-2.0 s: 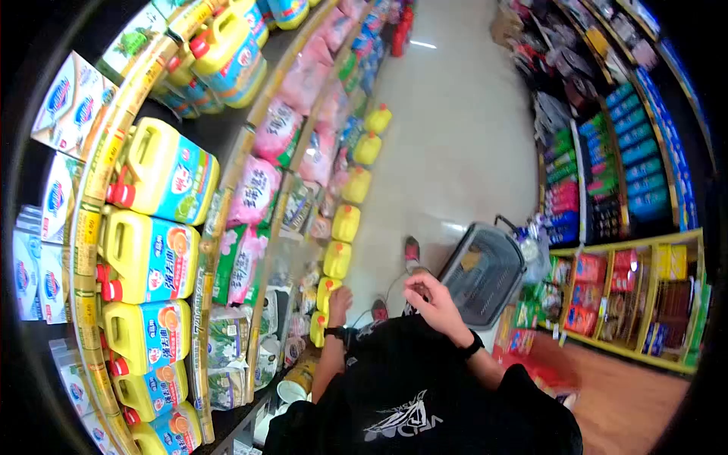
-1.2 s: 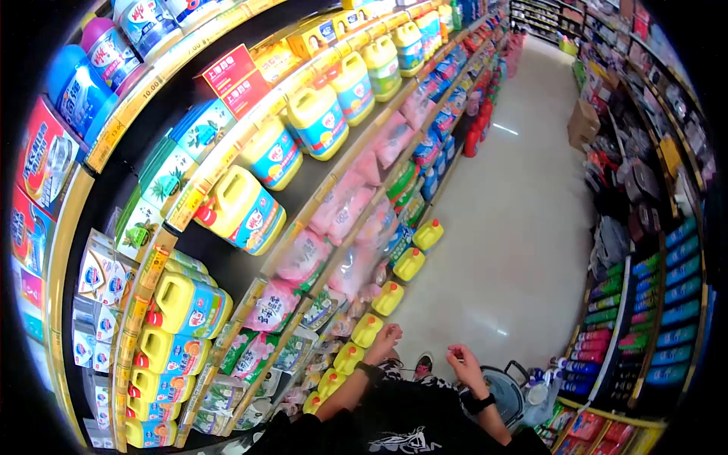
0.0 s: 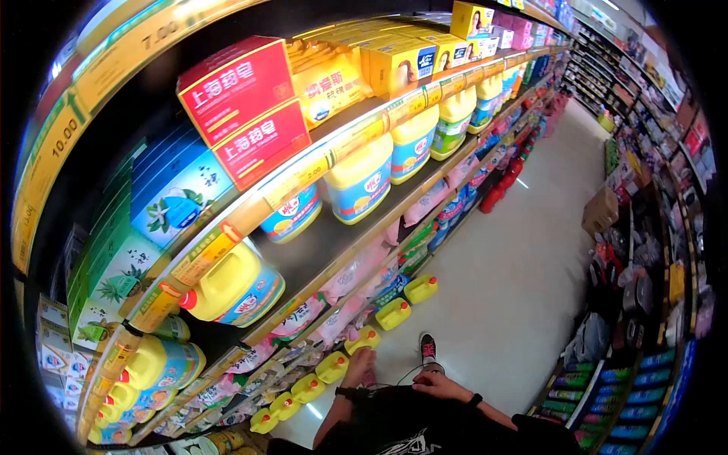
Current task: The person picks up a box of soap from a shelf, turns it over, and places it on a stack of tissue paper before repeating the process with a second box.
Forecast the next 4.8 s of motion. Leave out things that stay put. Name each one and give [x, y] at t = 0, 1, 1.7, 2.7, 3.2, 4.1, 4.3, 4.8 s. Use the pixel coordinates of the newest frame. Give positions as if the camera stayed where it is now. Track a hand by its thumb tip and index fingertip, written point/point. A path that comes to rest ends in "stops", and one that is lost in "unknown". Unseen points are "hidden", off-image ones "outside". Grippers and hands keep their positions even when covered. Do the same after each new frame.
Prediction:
left hand: [368, 349]/[371, 348] [429, 314]/[429, 316] [416, 321]/[418, 322] [410, 324]/[411, 325] [399, 323]/[401, 325] [438, 290]/[436, 291] [453, 257]/[451, 255] [513, 83]/[503, 70]
right hand: [414, 387]/[415, 381] [514, 334]/[510, 337] [483, 331]/[480, 334] [478, 338]/[472, 339] [492, 363]/[482, 367] [477, 289]/[479, 288] [490, 252]/[490, 251] [544, 116]/[538, 111]

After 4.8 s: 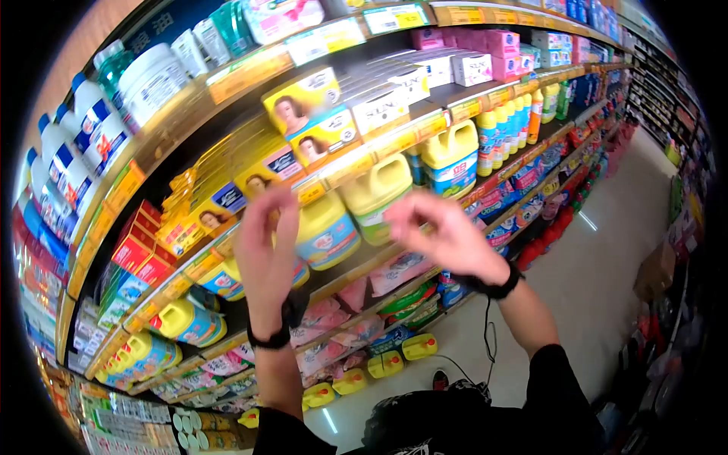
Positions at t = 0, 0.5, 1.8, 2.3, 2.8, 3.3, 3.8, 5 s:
yellow soap box with a woman's portrait: [304, 101] [307, 94] [340, 111] [390, 348] [376, 378] [354, 415] outside [234, 435]
left hand: [290, 212]/[285, 192] [290, 109]/[270, 113] [312, 162]/[283, 132] [383, 362]/[383, 353] [368, 385]/[367, 376] [350, 427]/[341, 413] outside/[282, 454] [236, 442]/[231, 440]
right hand: [395, 235]/[390, 224] [335, 92]/[347, 65] [367, 123]/[371, 96] [401, 353]/[394, 329] [387, 379]/[385, 356] [367, 422]/[363, 404] outside/[294, 447] [230, 433]/[231, 424]

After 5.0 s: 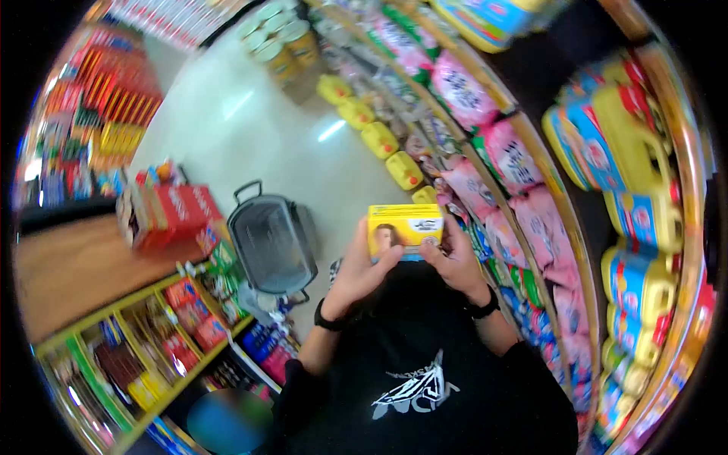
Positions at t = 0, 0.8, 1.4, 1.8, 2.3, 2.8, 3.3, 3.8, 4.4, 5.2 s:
yellow soap box with a woman's portrait: [405, 230] [301, 194] [226, 181] [213, 139] [216, 77] [208, 78] [180, 115] [182, 130] [181, 83] [181, 67]
left hand: [399, 248]/[383, 216] [294, 211]/[282, 190] [229, 193]/[223, 183] [210, 149]/[204, 143] [215, 85]/[211, 83] [204, 83]/[200, 85] [177, 121]/[172, 122] [178, 136]/[176, 138] [180, 85]/[179, 91] [177, 69]/[177, 74]
right hand: [420, 245]/[424, 214] [316, 211]/[317, 183] [233, 187]/[231, 163] [222, 145]/[226, 124] [223, 77]/[228, 63] [217, 78]/[218, 69] [189, 114]/[188, 104] [188, 129]/[187, 118] [184, 79]/[188, 74] [183, 67]/[187, 61]

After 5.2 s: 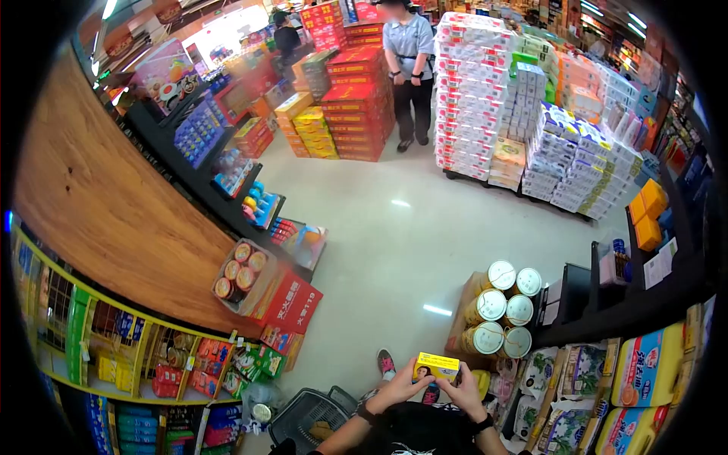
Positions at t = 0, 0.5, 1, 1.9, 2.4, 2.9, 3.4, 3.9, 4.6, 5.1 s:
yellow soap box with a woman's portrait: [437, 369] [395, 318] [415, 258] [454, 149] [447, 75] [451, 20] [447, 19] [448, 19] hidden hidden
left hand: [433, 378]/[426, 360] [390, 326]/[387, 310] [411, 265]/[407, 255] [451, 155]/[448, 152] [444, 80]/[443, 76] [450, 23]/[445, 21] [448, 24]/[444, 22] [447, 24]/[445, 21] [396, 107]/[398, 110] [388, 163]/[387, 167]
right hand: [438, 379]/[448, 368] [393, 329]/[408, 315] [414, 265]/[427, 260] [454, 147]/[464, 148] [448, 75]/[453, 74] [456, 26]/[457, 19] [454, 25]/[455, 18] [454, 23]/[455, 17] [426, 75]/[426, 78] [387, 154]/[385, 158]

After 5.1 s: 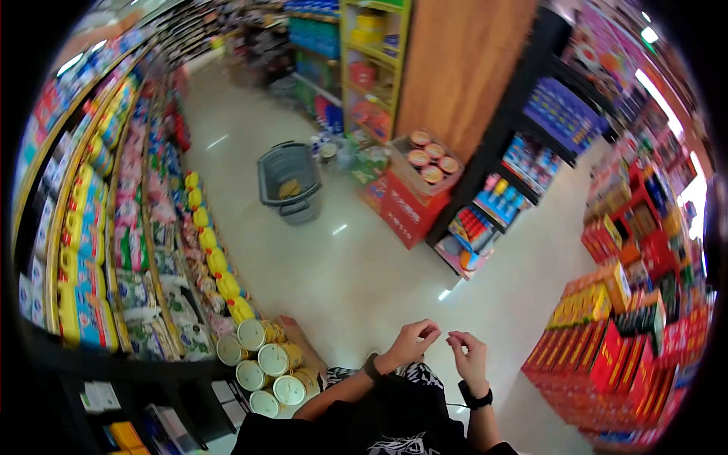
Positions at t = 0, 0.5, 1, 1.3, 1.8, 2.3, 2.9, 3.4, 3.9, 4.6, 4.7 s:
left hand: [439, 332]/[438, 329] [347, 272]/[347, 269] [321, 217]/[319, 217] [301, 216]/[297, 213] [230, 196]/[230, 194] [204, 186]/[206, 187] [201, 149]/[201, 149] [200, 139]/[201, 140] [190, 122]/[191, 122] [183, 116]/[184, 116] [184, 110]/[185, 110]
right hand: [453, 339]/[451, 335] [353, 273]/[352, 271] [323, 220]/[321, 221] [303, 208]/[301, 209] [235, 197]/[235, 199] [208, 185]/[210, 187] [206, 145]/[207, 148] [208, 141]/[208, 144] [194, 133]/[195, 135] [185, 122]/[187, 125] [188, 116]/[189, 119]

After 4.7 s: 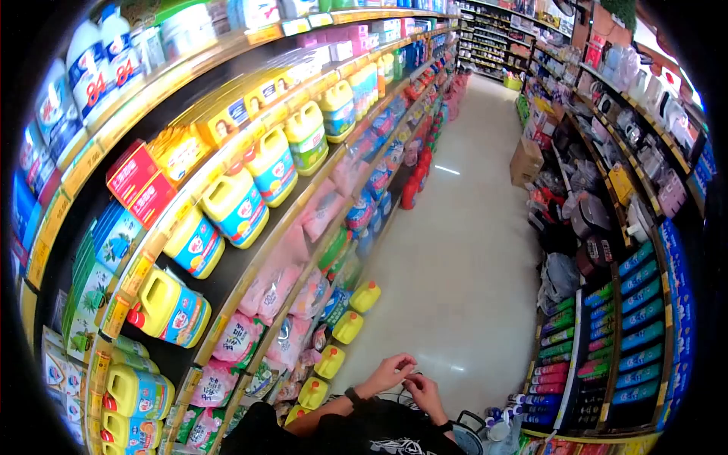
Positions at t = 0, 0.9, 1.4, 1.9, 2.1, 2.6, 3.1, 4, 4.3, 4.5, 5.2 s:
yellow soap box with a woman's portrait: [284, 82] [284, 82] [284, 82] [284, 82] [284, 82] [284, 82] [284, 82] [284, 81] [282, 81] [282, 81] [289, 63]
left hand: [413, 364]/[414, 360] [398, 308]/[397, 304] [353, 299]/[349, 296] [336, 283]/[332, 281] [338, 263]/[332, 259] [331, 180]/[325, 171] [303, 95]/[295, 88] [279, 87]/[271, 73] [280, 87]/[272, 73] [284, 85]/[272, 73] [291, 70]/[275, 61]
right hand: [408, 380]/[406, 376] [409, 318]/[406, 316] [354, 301]/[349, 297] [340, 283]/[335, 281] [340, 261]/[335, 259] [337, 174]/[327, 164] [319, 86]/[308, 83] [293, 85]/[289, 62] [293, 87]/[288, 65] [293, 84]/[289, 65] [302, 64]/[300, 51]

